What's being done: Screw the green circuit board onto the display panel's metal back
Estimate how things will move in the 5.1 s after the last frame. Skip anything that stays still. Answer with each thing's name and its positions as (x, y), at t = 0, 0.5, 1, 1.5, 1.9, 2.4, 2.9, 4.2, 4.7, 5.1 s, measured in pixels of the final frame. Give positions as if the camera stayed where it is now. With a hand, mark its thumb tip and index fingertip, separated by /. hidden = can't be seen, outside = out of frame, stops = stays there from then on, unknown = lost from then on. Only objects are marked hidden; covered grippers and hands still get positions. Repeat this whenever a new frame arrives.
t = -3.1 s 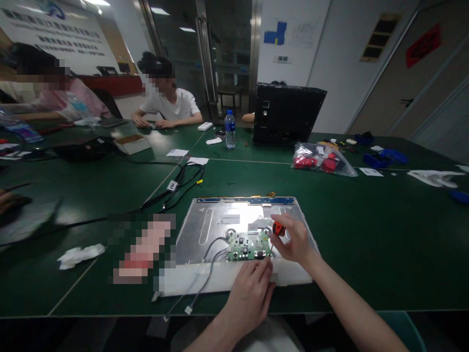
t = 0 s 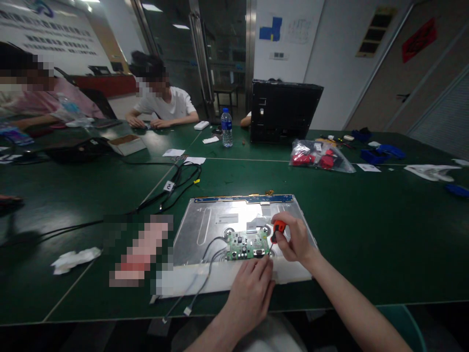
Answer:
right hand: (279, 234)/(273, 223) (272, 233)/(270, 221) (275, 232)/(273, 221) (270, 237)/(269, 221) (270, 230)/(270, 212) (265, 224)/(270, 228) (267, 224)/(276, 230) (264, 234)/(267, 229) (279, 239)/(266, 232) (262, 225)/(273, 222)

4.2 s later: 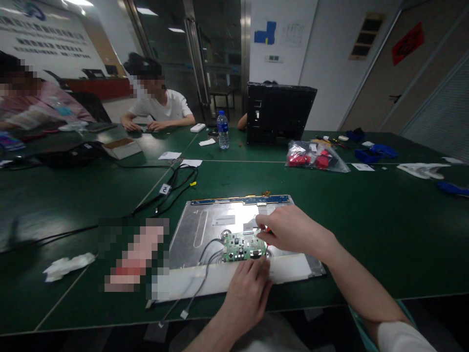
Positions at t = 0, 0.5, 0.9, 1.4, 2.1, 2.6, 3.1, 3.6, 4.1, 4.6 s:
right hand: (260, 234)/(263, 229) (275, 239)/(261, 232) (257, 226)/(269, 222) (267, 234)/(260, 227) (263, 233)/(258, 221) (266, 237)/(260, 227) (263, 227)/(263, 222) (266, 241)/(259, 228) (257, 234)/(253, 226) (255, 246)/(251, 233)

